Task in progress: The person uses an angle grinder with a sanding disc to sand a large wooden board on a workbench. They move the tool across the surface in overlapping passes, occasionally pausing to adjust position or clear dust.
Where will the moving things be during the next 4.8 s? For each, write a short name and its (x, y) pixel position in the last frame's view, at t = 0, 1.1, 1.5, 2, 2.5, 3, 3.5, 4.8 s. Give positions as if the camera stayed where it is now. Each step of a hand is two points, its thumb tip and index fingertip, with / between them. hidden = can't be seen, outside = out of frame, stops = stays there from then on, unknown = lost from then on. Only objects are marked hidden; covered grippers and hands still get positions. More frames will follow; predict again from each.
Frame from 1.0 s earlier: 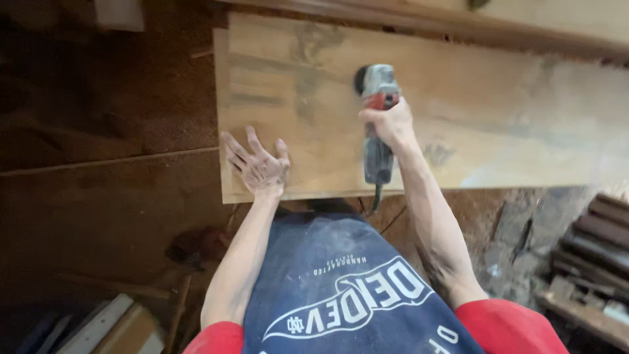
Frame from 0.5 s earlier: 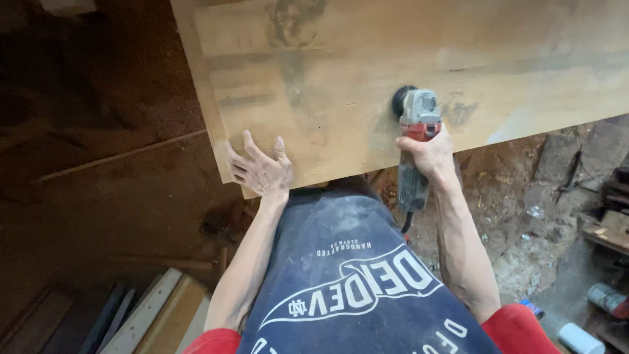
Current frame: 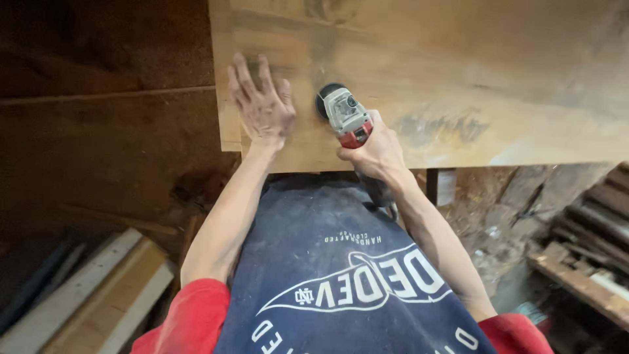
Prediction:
grey and red angle grinder: (358, 141) (349, 28) (391, 35) (341, 21) (354, 47) (379, 122) (402, 167) (397, 198)
left hand: (283, 81)/(260, 54) (286, 83)/(260, 57) (289, 87)/(255, 58) (295, 86)/(264, 57) (290, 87)/(265, 59) (284, 88)/(256, 57) (304, 93)/(286, 62) (422, 201)/(432, 191)
right hand: (339, 150)/(359, 122) (332, 15)/outside (377, 16)/(389, 2) (313, 13)/outside (329, 41)/(358, 17) (367, 120)/(394, 106) (385, 164)/(409, 146) (391, 204)/(395, 209)

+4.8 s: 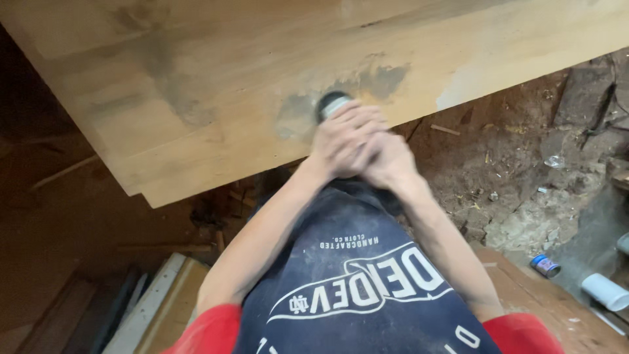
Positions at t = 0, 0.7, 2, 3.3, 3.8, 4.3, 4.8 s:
grey and red angle grinder: (356, 148) (348, 136) (384, 98) (392, 83) (363, 68) (377, 100) (378, 113)
left hand: (374, 143)/(383, 128) (367, 121)/(371, 114) (273, 67)/(258, 32) (268, 64)/(257, 32) (269, 65)/(259, 31) (271, 65)/(255, 33) (266, 65)/(254, 35)
right hand: (357, 156)/(367, 160) (338, 133)/(351, 120) (374, 85)/(394, 74) (361, 72)/(381, 60) (355, 57)/(372, 44) (362, 92)/(375, 83) (351, 103)/(375, 88)

